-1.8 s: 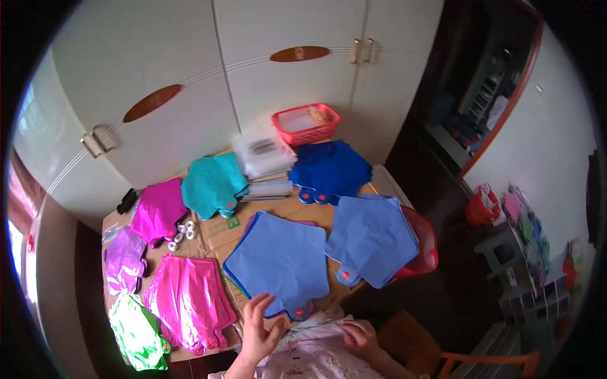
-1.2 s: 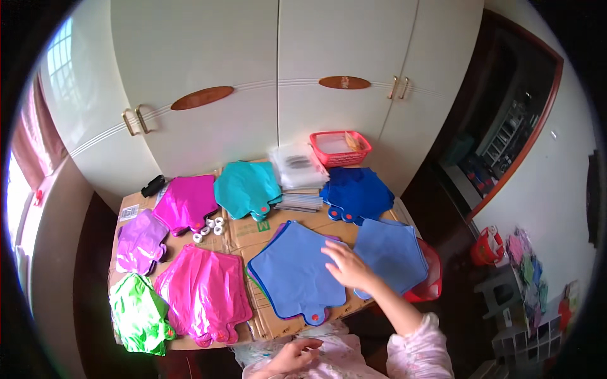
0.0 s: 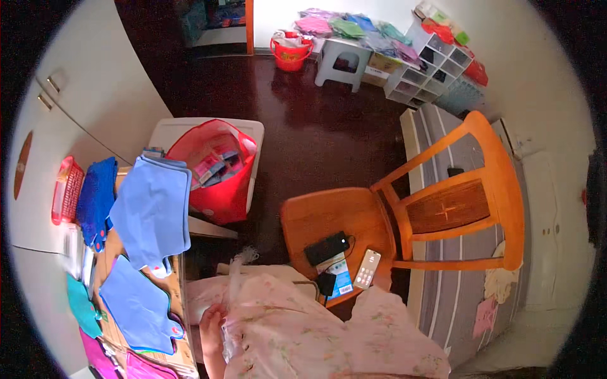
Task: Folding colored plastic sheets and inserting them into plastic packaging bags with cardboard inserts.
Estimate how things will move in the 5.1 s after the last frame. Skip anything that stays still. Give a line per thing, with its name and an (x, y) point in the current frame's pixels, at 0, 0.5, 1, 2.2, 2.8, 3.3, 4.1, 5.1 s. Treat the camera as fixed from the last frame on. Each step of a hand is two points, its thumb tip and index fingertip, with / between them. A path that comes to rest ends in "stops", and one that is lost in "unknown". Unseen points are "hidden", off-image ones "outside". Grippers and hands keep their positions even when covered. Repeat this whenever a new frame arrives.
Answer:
stack of blue and pink foil sheets: (138, 305) (138, 305) (138, 305) (151, 312) (164, 317) (168, 322) (168, 324) (165, 317)
left hand: (217, 312)/(220, 306) (222, 309)/(223, 302) (223, 312)/(225, 305) (207, 322)/(217, 299) (211, 313)/(220, 298) (218, 319)/(227, 314) (211, 329)/(219, 313) (209, 318)/(217, 311)
right hand: (376, 271)/(380, 272) (364, 281)/(369, 281) (363, 279)/(373, 279) (136, 294)/(119, 284) (136, 294)/(130, 285) (126, 306)/(125, 303) (127, 300)/(132, 290) (127, 299)/(131, 291)

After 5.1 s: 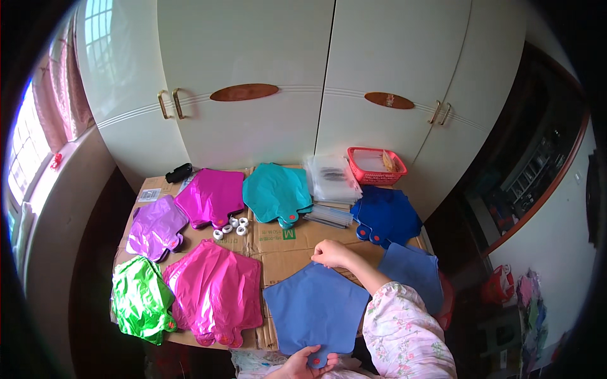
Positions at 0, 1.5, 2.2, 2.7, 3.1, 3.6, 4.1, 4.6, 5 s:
stack of blue and pink foil sheets: (316, 310) (307, 289) (310, 277) (311, 278) (313, 280) (316, 280) stops
left hand: (318, 346)/(326, 352) (321, 322)/(319, 328) (318, 315)/(322, 322) (315, 314)/(327, 318) (285, 291)/(271, 286) (290, 279)/(282, 278) (298, 276)/(290, 277) (303, 291)/(297, 279) (292, 291)/(292, 262)
right hand: (310, 258)/(317, 261) (298, 235)/(303, 238) (295, 279)/(295, 267) (297, 281)/(296, 262) (295, 283)/(291, 263) (293, 287)/(290, 263) (300, 277)/(299, 260) (306, 268)/(309, 264) (309, 266)/(311, 263)

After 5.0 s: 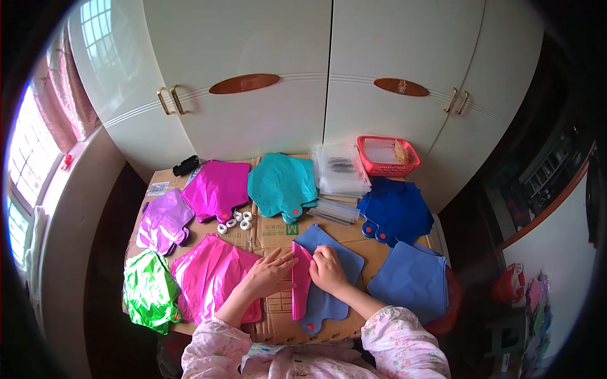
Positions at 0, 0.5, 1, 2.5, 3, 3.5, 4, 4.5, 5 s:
left hand: (294, 286)/(295, 258) (300, 286)/(301, 257) (300, 286)/(301, 257) (299, 303)/(299, 256) (302, 314)/(300, 267) (298, 292)/(293, 249) (298, 286)/(300, 253) (298, 296)/(297, 267) (304, 309)/(300, 266)
right hand: (313, 262)/(315, 259) (315, 262)/(317, 260) (314, 260)/(319, 251) (307, 299)/(306, 277) (307, 299)/(306, 275) (305, 298)/(301, 281) (305, 319)/(297, 308) (310, 327)/(298, 315) (324, 272)/(324, 263)

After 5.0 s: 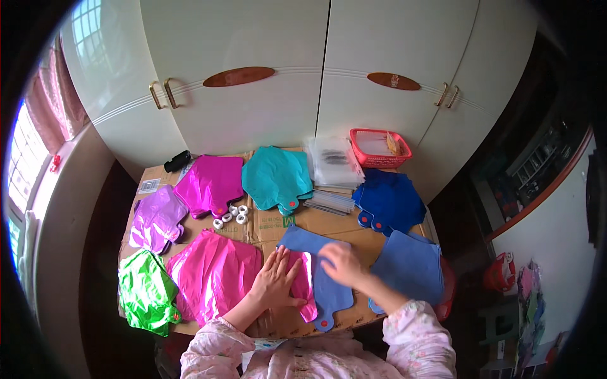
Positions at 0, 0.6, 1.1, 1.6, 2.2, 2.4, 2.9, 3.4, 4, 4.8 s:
stack of blue and pink foil sheets: (315, 277) (315, 275) (315, 275) (305, 275) (316, 276) (315, 277) (310, 276) (303, 273) stops
left hand: (304, 301)/(298, 259) (306, 308)/(313, 269) (308, 308)/(312, 268) (307, 308)/(307, 270) unknown
right hand: (322, 263)/(322, 254) (324, 250)/(328, 241) (336, 273)/(345, 269) (308, 293)/(314, 270) (330, 242)/(345, 226) (332, 247)/(341, 242) (335, 279)/(343, 269) (312, 298)/(310, 279) (310, 300)/(308, 282) (308, 304)/(305, 289)

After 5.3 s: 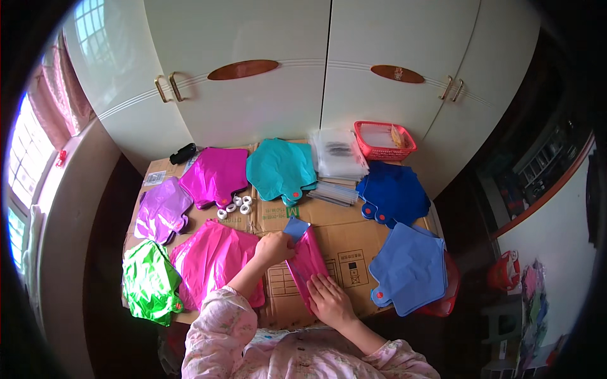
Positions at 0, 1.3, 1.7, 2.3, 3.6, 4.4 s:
left hand: (291, 253)/(288, 249) (310, 273)/(316, 268) (309, 265)/(318, 249) (297, 245)/(289, 231) (299, 293)/(303, 268) (311, 302)/(312, 267)
right hand: (312, 298)/(311, 282) (315, 290)/(309, 280) (316, 291)/(308, 279) (317, 290)/(308, 279) (332, 259)/(341, 249) (339, 259)/(354, 256)

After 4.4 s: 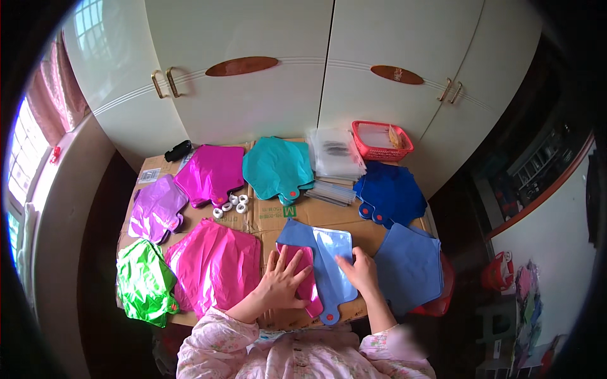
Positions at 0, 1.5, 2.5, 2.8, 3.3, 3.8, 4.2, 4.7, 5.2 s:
stack of blue and pink foil sheets: (317, 269) (306, 266) (306, 266) (306, 266) (303, 266) (303, 266) (305, 266) (309, 269) (309, 271)
left hand: (308, 302)/(310, 266) (307, 304)/(300, 267) (289, 260)/(284, 256) (288, 260)/(282, 255) (309, 273)/(316, 265) (304, 260)/(309, 238) (304, 248)/(302, 224) (307, 250)/(303, 221) (304, 254)/(302, 223)
right hand: (336, 259)/(351, 256) (312, 291)/(313, 273) (311, 293)/(307, 278) (310, 294)/(306, 279) (310, 295)/(305, 281) (311, 296)/(305, 278) (311, 296)/(304, 279) (323, 247)/(318, 242) (327, 274)/(321, 256)

